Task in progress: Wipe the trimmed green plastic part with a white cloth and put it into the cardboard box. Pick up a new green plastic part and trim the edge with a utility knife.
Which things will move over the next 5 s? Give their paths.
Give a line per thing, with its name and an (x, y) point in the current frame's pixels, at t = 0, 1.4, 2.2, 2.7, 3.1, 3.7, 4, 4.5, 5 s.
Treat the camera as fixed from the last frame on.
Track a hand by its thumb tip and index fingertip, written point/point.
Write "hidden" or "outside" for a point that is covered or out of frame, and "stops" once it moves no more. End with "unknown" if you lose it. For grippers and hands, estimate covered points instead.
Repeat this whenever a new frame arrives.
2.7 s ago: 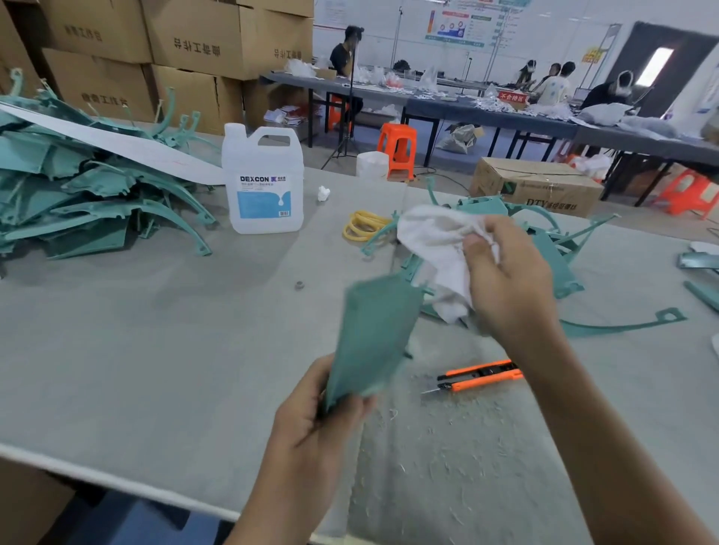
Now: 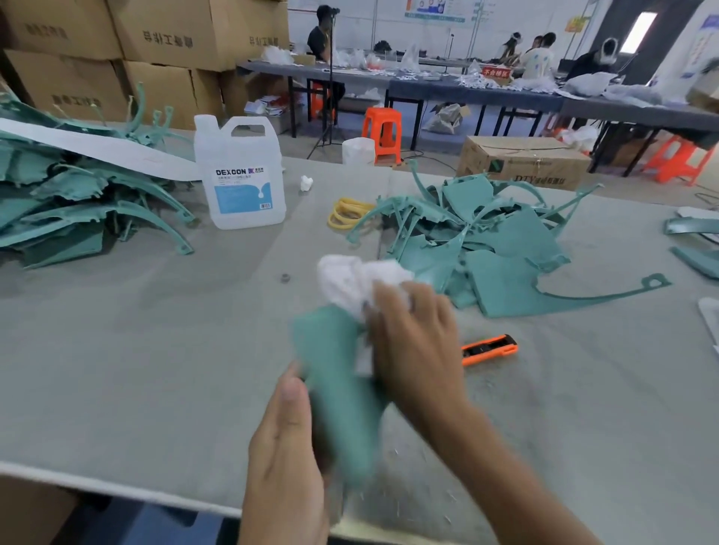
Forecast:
white cloth: (357, 287) hidden hidden hidden (602, 378) stops
green plastic part with long arm: (429, 264) (429, 264) (429, 264) (429, 264) (429, 264) (462, 255) (518, 236) (362, 347) (350, 355)

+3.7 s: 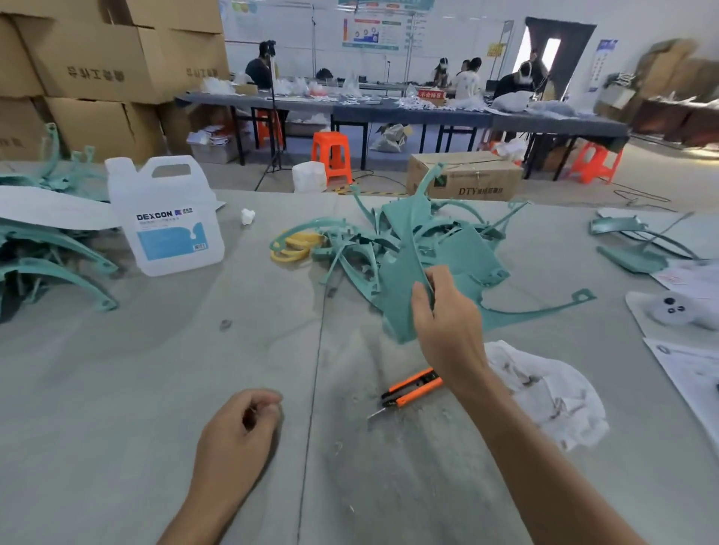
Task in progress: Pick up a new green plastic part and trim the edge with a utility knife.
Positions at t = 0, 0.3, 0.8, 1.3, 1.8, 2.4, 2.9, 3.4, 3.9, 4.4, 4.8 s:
green plastic part with long arm: (404, 281) (455, 256) (313, 390) (303, 399) (294, 401) (304, 387) (282, 352) (282, 348) (279, 350) (276, 350) (258, 349)
orange utility knife: (413, 388) (413, 388) (413, 388) (437, 374) (379, 400) (356, 401) (316, 376) (340, 346) (323, 362) (316, 367) (316, 371)
left hand: (274, 411)/(281, 405) (273, 407)/(278, 405) (260, 389)/(255, 383) (246, 382)/(250, 360) (242, 369)/(258, 348) (310, 456)/(308, 386) (267, 370)/(273, 349) (262, 369)/(268, 351) (263, 370)/(267, 353) (263, 368)/(267, 353) (254, 363)/(258, 365)
right hand: (419, 283)/(419, 289) (444, 288)/(441, 278) (266, 463)/(272, 422) (441, 385)/(445, 369) (349, 414)/(372, 418) (319, 417)/(340, 410) (317, 384)/(315, 393) (337, 349)/(346, 362) (320, 371)/(321, 379) (321, 378)/(321, 378) (320, 385)/(320, 377)

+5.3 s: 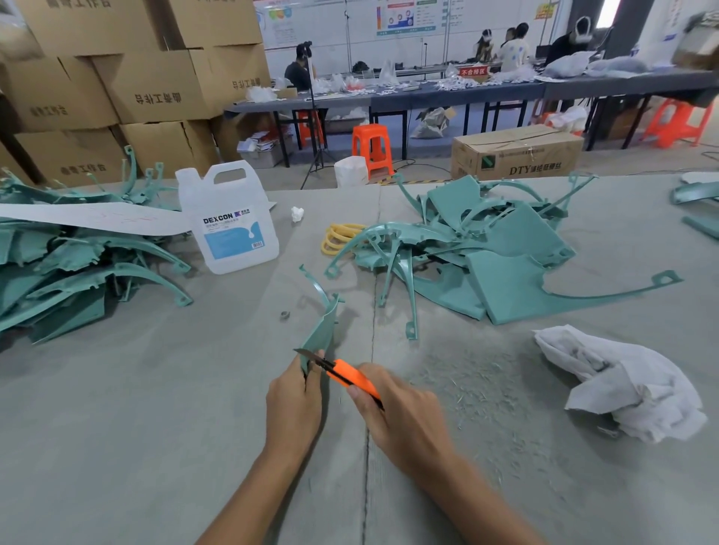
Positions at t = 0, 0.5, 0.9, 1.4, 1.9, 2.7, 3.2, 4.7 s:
green plastic part with long arm: (320, 335) (321, 337) (319, 340) (321, 340) (349, 361) (331, 365) (337, 367) (336, 380)
orange utility knife: (348, 376) (373, 348) (355, 361) (379, 344) (417, 339) (384, 382) (396, 392) (422, 373)
left hand: (314, 355)/(315, 382) (317, 355)/(319, 378) (318, 355)/(318, 379) (319, 355)/(321, 371) (357, 390)/(354, 361) (350, 378)/(346, 350) (344, 429)/(343, 391) (344, 420)/(342, 376)
right hand: (354, 386)/(356, 378) (372, 369)/(376, 361) (362, 377)/(367, 364) (380, 357)/(379, 359) (387, 336)/(396, 335) (387, 393)/(392, 374) (403, 395)/(413, 389) (424, 386)/(429, 384)

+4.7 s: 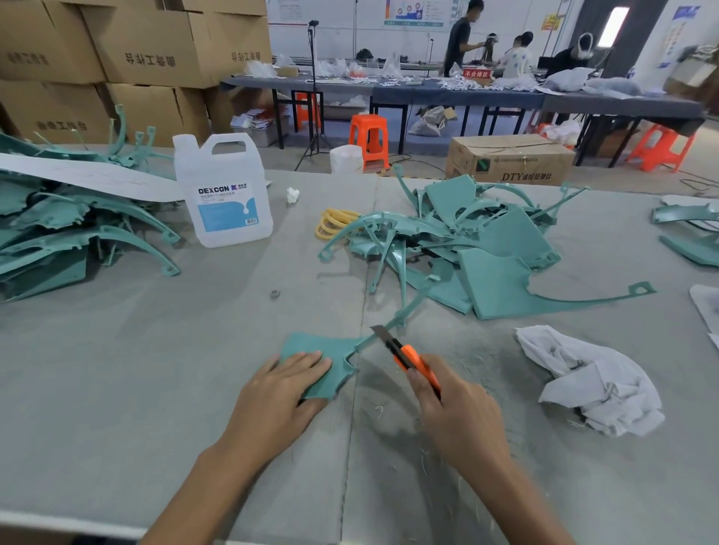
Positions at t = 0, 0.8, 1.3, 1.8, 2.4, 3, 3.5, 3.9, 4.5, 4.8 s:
green plastic part with long arm: (324, 360) (320, 362) (318, 362) (318, 363) (329, 379) (341, 402) (353, 396) (363, 397) (376, 399) (379, 405)
orange utility knife: (410, 358) (390, 362) (383, 371) (374, 373) (387, 368) (395, 371) (407, 365) (400, 366) (409, 319) (405, 344)
left hand: (329, 398)/(330, 356) (337, 399)/(300, 375) (339, 393)/(308, 354) (341, 391)/(307, 356) (355, 416)/(317, 383) (333, 472)/(328, 404) (325, 419)/(360, 382) (343, 410)/(373, 382) (351, 402)/(387, 380) (352, 408)/(380, 398)
right hand: (411, 371)/(415, 369) (392, 366)/(391, 360) (386, 375)/(385, 368) (374, 383)/(387, 382) (386, 374)/(399, 374) (397, 378)/(404, 377) (408, 371)/(411, 367) (401, 370)/(408, 374) (409, 322)/(417, 326) (406, 348)/(412, 349)

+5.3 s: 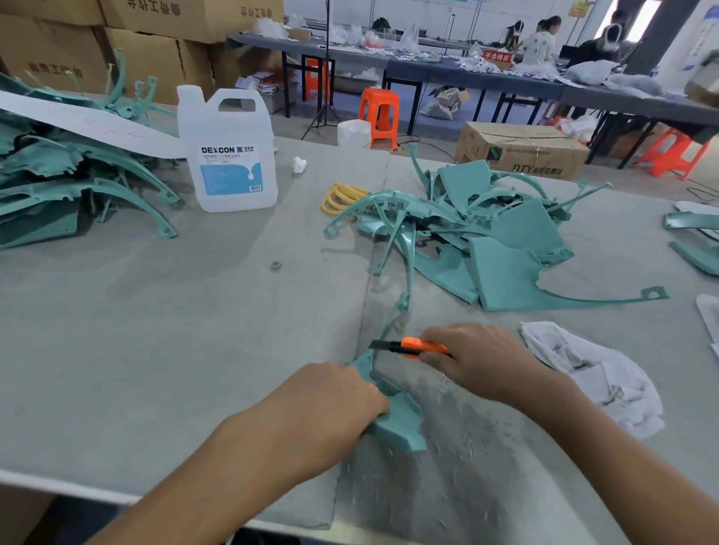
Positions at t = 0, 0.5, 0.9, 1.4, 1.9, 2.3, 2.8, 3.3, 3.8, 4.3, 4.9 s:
green plastic part with long arm: (391, 409) (387, 406) (374, 410) (332, 433) (360, 449) (341, 462) (332, 460) (332, 464) (336, 459) (331, 463) (329, 465)
orange utility knife: (418, 346) (422, 322) (429, 314) (419, 293) (432, 293) (413, 287) (425, 308) (413, 307) stops
left hand: (356, 403)/(382, 402) (353, 400)/(381, 397) (339, 409)/(384, 394) (270, 499)/(339, 426) (358, 490)/(383, 391) (388, 348)/(383, 335) (357, 325)/(355, 334) (355, 328)/(355, 339) (350, 321)/(357, 331) (353, 324)/(357, 324) (356, 331)/(362, 321)
right hand: (421, 351)/(426, 352) (423, 326)/(429, 325) (430, 322)/(437, 324) (398, 295)/(413, 287) (413, 295)/(428, 293) (391, 286)/(404, 285) (418, 315)/(422, 327) (410, 315)/(412, 318) (414, 315)/(419, 319) (408, 321)/(413, 322) (412, 320)/(414, 321)

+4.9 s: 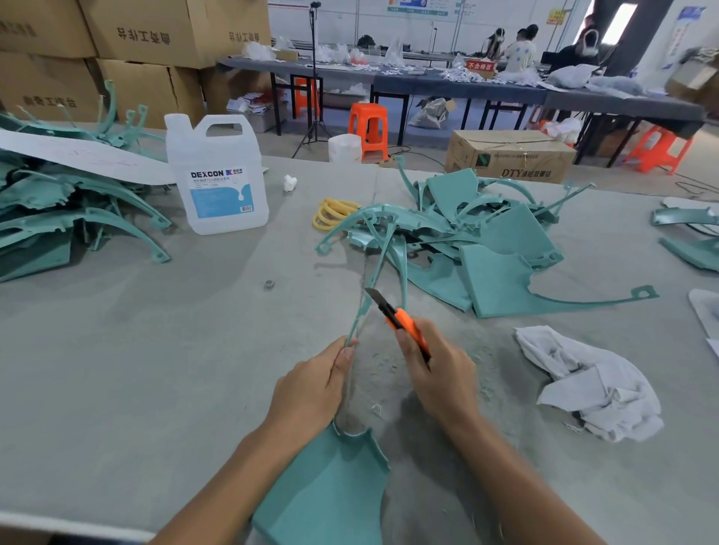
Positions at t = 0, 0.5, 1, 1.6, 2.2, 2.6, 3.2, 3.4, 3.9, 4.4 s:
green plastic part with long arm: (328, 485) (328, 486) (316, 481) (297, 407) (309, 382) (309, 369) (279, 374) (265, 372) (264, 379) (252, 371)
orange utility knife: (404, 323) (402, 323) (400, 309) (428, 317) (409, 336) (382, 372) (426, 315) (405, 322) (405, 315) (382, 331)
left hand: (349, 347)/(356, 336) (346, 346)/(357, 334) (362, 344)/(392, 350) (222, 322)/(277, 339) (346, 405)/(307, 327) (333, 385)/(298, 321) (309, 417)/(269, 321) (303, 411)/(254, 325) (296, 426)/(255, 322) (289, 411)/(235, 314)
right hand: (404, 333)/(408, 334) (402, 330)/(405, 330) (373, 312)/(374, 305) (400, 329)/(407, 330) (398, 329)/(400, 344) (385, 385)/(381, 358) (422, 315)/(412, 311) (402, 331)/(395, 319) (401, 323)/(396, 313) (385, 346)/(373, 322)

